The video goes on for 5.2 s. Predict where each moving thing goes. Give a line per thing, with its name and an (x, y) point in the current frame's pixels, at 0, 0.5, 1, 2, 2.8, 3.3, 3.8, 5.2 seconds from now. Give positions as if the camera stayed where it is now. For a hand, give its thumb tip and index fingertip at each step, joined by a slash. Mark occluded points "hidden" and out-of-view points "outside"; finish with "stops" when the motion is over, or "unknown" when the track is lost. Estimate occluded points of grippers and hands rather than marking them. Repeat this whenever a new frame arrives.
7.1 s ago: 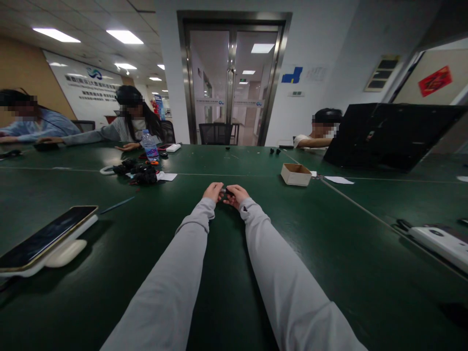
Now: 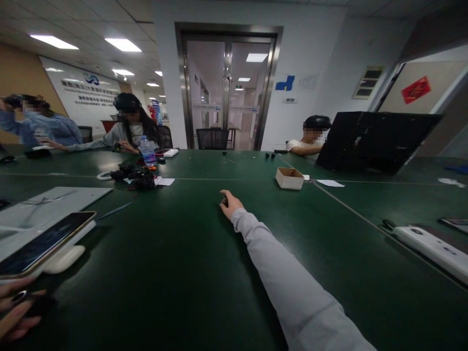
right hand: (222, 206)/(221, 192) (221, 206)/(222, 192) (220, 206)/(223, 202) (224, 203)/(225, 195) stops

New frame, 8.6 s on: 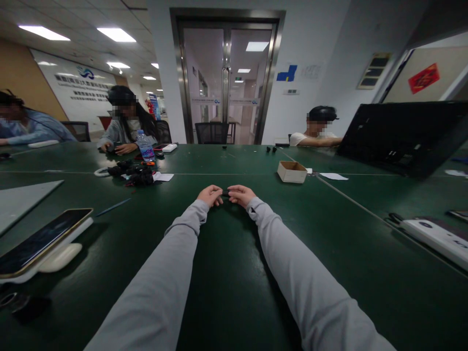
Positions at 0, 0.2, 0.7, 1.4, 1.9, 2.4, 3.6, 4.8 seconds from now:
right hand: (227, 194)/(229, 189) (227, 194)/(229, 189) (225, 201)/(227, 191) (222, 205)/(223, 194) (223, 203)/(225, 192) (226, 203)/(225, 192) (227, 189)/(225, 190) (224, 200)/(223, 191)

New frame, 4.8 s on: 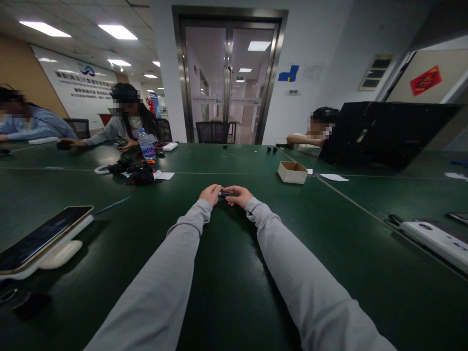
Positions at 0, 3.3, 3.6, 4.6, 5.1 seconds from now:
black ring-shaped part: (15, 298) (135, 237) (190, 204) (223, 189) (223, 191)
left hand: (220, 187)/(224, 190) (136, 240)/(135, 235) (192, 207)/(191, 202) (221, 187)/(219, 186) (222, 186)/(218, 188)

